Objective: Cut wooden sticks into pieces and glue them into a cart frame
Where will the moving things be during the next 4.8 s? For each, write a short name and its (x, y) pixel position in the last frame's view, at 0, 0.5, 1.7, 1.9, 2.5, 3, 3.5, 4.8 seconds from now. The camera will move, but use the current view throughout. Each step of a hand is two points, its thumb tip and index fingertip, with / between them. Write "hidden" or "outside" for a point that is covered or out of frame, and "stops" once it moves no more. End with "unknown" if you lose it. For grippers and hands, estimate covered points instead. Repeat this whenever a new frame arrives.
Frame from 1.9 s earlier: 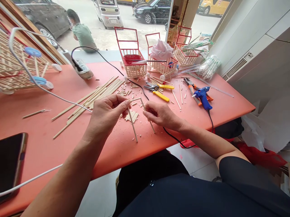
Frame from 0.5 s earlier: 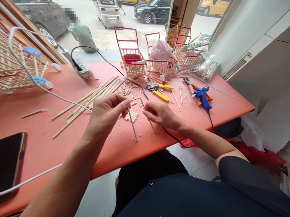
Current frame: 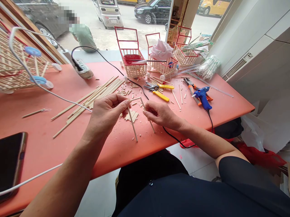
right hand: (142, 112)/(150, 115) (142, 112)/(150, 115) (142, 112)/(150, 115) (142, 112)/(150, 115) (142, 113)/(150, 115) (141, 111)/(147, 114) (140, 106)/(142, 112) (141, 107)/(144, 115)

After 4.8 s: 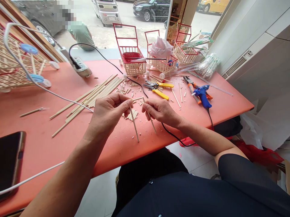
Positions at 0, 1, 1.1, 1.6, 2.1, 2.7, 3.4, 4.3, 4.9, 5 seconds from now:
left hand: (135, 103)/(131, 104) (134, 103)/(132, 104) (134, 102)/(132, 104) (135, 103)/(132, 104) (135, 103)/(132, 104) (135, 102)/(132, 104) (134, 102)/(132, 104) (135, 103)/(132, 104) (132, 95)/(133, 101) (134, 97)/(134, 103)

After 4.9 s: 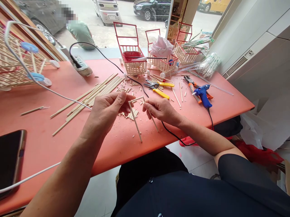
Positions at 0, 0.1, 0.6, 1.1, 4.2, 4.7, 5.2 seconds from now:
U-shaped wooden stick frame: (136, 99) (136, 99) (133, 104) (134, 104) (132, 107) stops
left hand: (133, 94)/(134, 100) (134, 96)/(134, 102) (141, 104)/(137, 103) (137, 104)/(137, 105) (139, 108)/(138, 104) stops
right hand: (141, 104)/(144, 112) (140, 104)/(144, 113) (138, 107)/(141, 115) (139, 108)/(141, 115) (156, 85)/(156, 81) (159, 85)/(158, 80) (160, 82)/(159, 83)

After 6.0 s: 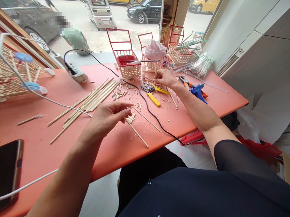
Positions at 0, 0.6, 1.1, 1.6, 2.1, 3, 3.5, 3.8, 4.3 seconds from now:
short wooden stick: (155, 77) (156, 78) (160, 74) (154, 80) (154, 81) (155, 73) (155, 78) (155, 78) (146, 87)
right hand: (156, 81)/(154, 80) (154, 81)/(156, 81) (160, 78)/(159, 79) (158, 85)/(155, 86) (159, 85)/(158, 86) (152, 78)/(155, 77) (152, 82)/(154, 81) (152, 81)/(153, 81) (144, 95)/(148, 94)

